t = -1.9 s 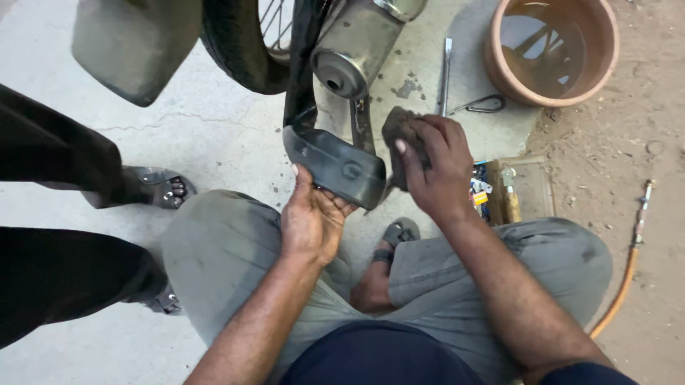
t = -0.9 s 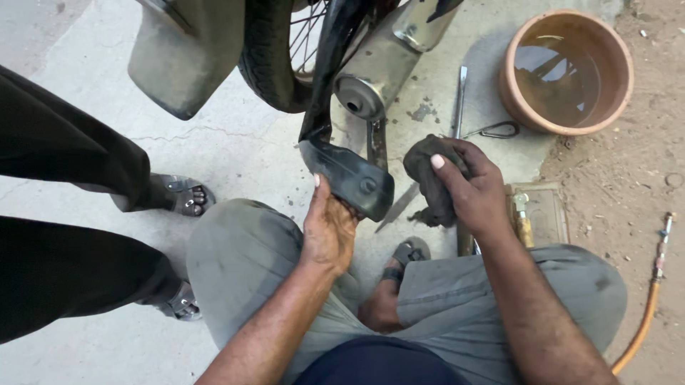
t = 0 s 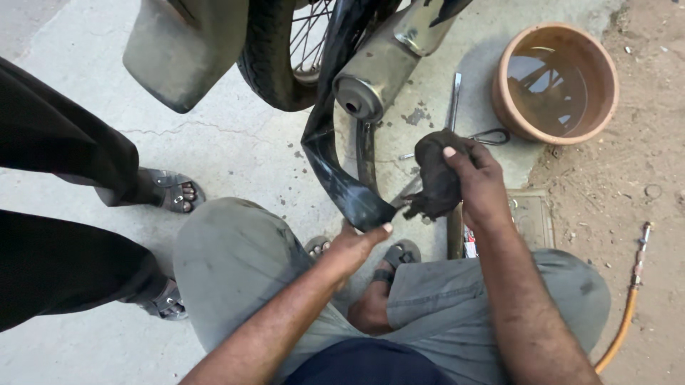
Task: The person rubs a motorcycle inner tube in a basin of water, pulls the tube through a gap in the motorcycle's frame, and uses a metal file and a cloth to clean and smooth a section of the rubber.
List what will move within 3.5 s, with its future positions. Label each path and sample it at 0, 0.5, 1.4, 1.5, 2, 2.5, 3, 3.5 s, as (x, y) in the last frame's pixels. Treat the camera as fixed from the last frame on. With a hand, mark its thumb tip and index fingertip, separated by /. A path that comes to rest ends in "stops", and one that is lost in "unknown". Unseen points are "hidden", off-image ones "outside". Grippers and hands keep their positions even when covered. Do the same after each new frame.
black rubber inner tube: (337, 187) (318, 171) (318, 171) (318, 171) (318, 171) (318, 171) (321, 196) (334, 162)
dark dirty rag: (437, 173) (441, 169) (459, 150) (413, 162) (373, 128) (405, 155) (473, 133) (464, 153)
left hand: (391, 228)/(377, 220) (373, 161)/(393, 166) (356, 136)/(413, 136) (381, 137)/(415, 139) (386, 126)/(366, 103) (312, 152)/(296, 135) (303, 190)/(325, 198) (301, 162)/(315, 156)
right hand: (449, 153)/(448, 140) (457, 155)/(459, 138) (463, 144)/(464, 124) (443, 158)/(440, 126) (403, 185)/(375, 155) (422, 141)/(429, 115) (506, 116)/(516, 98) (482, 139)/(486, 116)

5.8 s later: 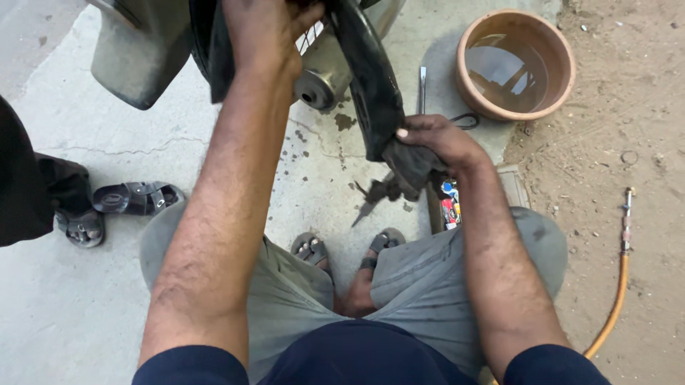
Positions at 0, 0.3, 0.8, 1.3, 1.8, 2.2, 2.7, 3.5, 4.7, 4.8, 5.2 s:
black rubber inner tube: (370, 80) (365, 85) (294, 148) (292, 149) (300, 144) (303, 147) stops
dark dirty rag: (410, 168) (421, 177) (416, 187) (397, 187) (417, 201) (403, 202) (389, 162) (363, 186) (352, 180) (352, 179) (364, 179)
right hand: (401, 136)/(391, 132) (411, 148)/(401, 137) (400, 164)/(393, 149) (384, 154)/(381, 153) (396, 179)/(408, 172) (387, 183)/(394, 171) (394, 157)/(393, 139) (358, 189)/(345, 168) (351, 189)/(341, 155) (353, 187)/(343, 153) (363, 186)/(350, 152)

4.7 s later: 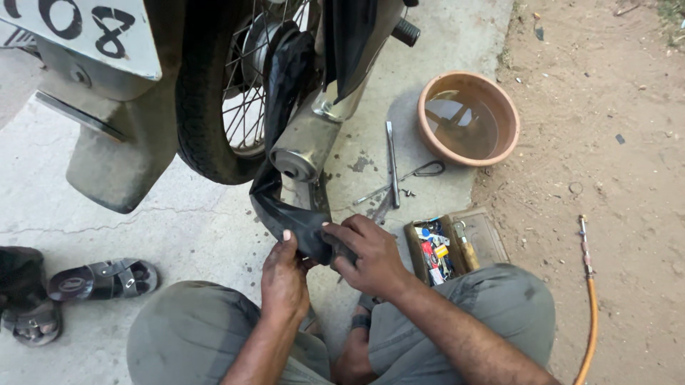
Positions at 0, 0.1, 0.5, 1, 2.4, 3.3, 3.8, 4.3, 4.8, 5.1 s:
dark dirty rag: (340, 248) (341, 247) (331, 253) (331, 253) (298, 260) (324, 271) (328, 253) (315, 254) (349, 254) (368, 214)
left hand: (286, 233)/(305, 233) (285, 233)/(302, 232) (289, 233)/(309, 230) (285, 234)/(304, 233) (302, 236)/(319, 238) (276, 229)/(296, 228) (288, 232)/(306, 235) (309, 238)/(324, 245) (298, 235)/(316, 240) (286, 233)/(303, 233)
right hand: (339, 257)/(327, 226) (341, 255)/(329, 223) (351, 254)/(336, 222) (350, 256)/(334, 234) (340, 249)/(326, 233) (353, 256)/(346, 249) (365, 236)/(358, 225) (335, 253)/(326, 236) (379, 232)/(366, 227) (409, 199)/(409, 190)

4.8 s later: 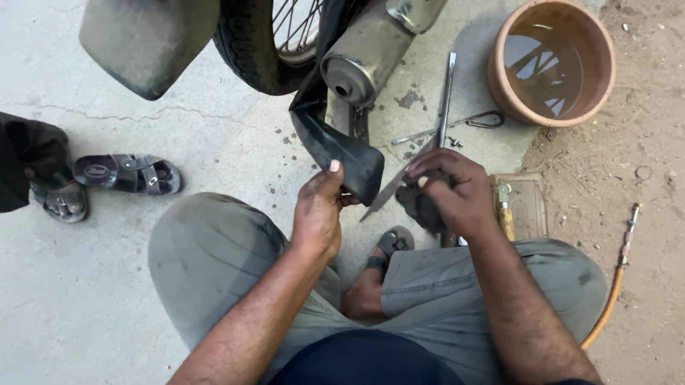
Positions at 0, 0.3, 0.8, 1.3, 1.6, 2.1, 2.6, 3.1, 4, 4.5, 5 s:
black rubber inner tube: (338, 152) (332, 150) (323, 144) (318, 145) (321, 147) (319, 150) (320, 145) (329, 143) (327, 132) (345, 137) (353, 137)
dark dirty rag: (424, 203) (456, 159) (433, 201) (419, 238) (425, 225) (425, 225) (425, 225) (425, 225) (425, 225) (425, 225) (421, 208)
flat metal file: (398, 180) (398, 180) (398, 180) (398, 180) (398, 180) (398, 180) (398, 180) (407, 172) (438, 155) (333, 178) (342, 177)
left hand: (335, 166)/(352, 174) (322, 161)/(340, 164) (308, 156)/(323, 159) (303, 159)/(320, 159) (307, 160)/(325, 161) (301, 162)/(320, 161) (313, 169)/(329, 170) (331, 172)/(340, 170) (365, 190)/(355, 155) (345, 189)/(350, 164) (355, 190)/(365, 168)
right hand: (429, 180)/(416, 172) (479, 148)/(483, 138) (419, 179)/(422, 174) (396, 217)/(400, 214) (375, 213)/(379, 210) (414, 203)/(423, 201) (386, 191)/(396, 199) (386, 187)/(402, 193) (396, 203)/(403, 201) (407, 202)/(409, 200) (425, 198)/(427, 185)

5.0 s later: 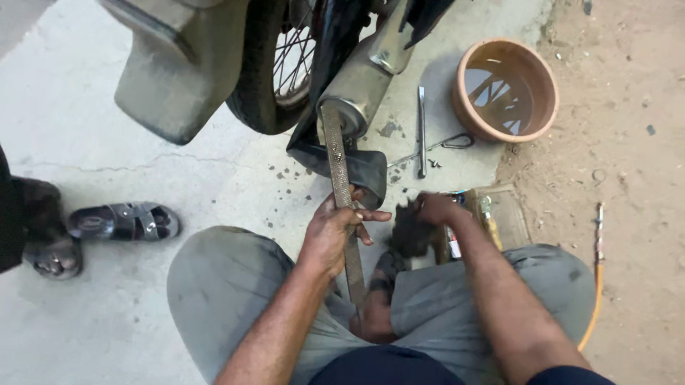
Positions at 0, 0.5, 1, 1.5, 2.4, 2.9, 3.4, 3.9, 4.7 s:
black rubber inner tube: (348, 165) (323, 162) (320, 160) (314, 159) (344, 156) (342, 154) (340, 154) (342, 155) (337, 157)
dark dirty rag: (412, 227) (377, 141) (353, 132) (337, 136) (409, 203) (427, 265) (371, 279) (421, 231) (419, 264)
flat metal file: (344, 201) (349, 208) (348, 216) (350, 228) (343, 209) (340, 209) (354, 215) (355, 212) (343, 209)
left hand: (355, 213)/(361, 192) (354, 197)/(369, 192) (354, 196)/(367, 189) (354, 196)/(369, 186) (323, 181)/(359, 178) (316, 180)/(351, 175) (312, 182)/(350, 172) (313, 184)/(352, 174) (302, 183)/(340, 174)
right hand: (415, 217)/(415, 205) (394, 150)/(389, 126) (370, 149)/(368, 127) (376, 153)/(365, 138) (415, 190)/(417, 160) (419, 248)/(403, 230) (370, 264)/(358, 251) (426, 197)/(420, 187) (413, 232)/(419, 211)

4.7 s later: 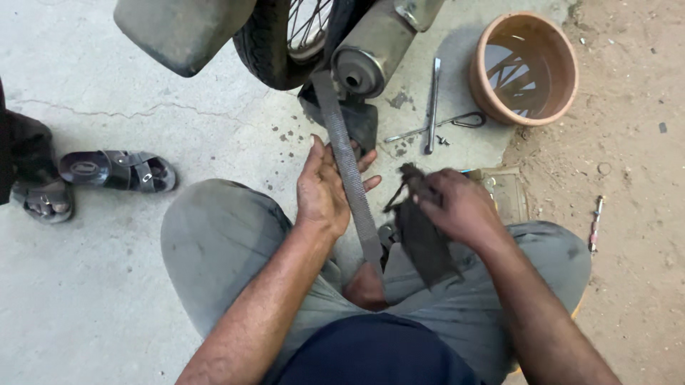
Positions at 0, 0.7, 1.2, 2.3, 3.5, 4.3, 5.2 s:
black rubber inner tube: (348, 118) (344, 124) (326, 135) (343, 153) (332, 144) stops
dark dirty rag: (424, 233) (438, 197) stops
flat metal file: (349, 173) (347, 176) (400, 128) (418, 129) (467, 137) (393, 158) (392, 158)
left hand: (309, 141)/(349, 137) (304, 144)/(339, 144) (326, 152)/(333, 155) (343, 159)/(352, 159) (327, 152)/(338, 151) stops
right hand: (417, 204)/(425, 183) (357, 209)/(356, 214) (408, 194)/(406, 193) (392, 185)/(391, 182) (414, 171)/(402, 187) (383, 189)/(386, 213) (382, 190)/(386, 213)

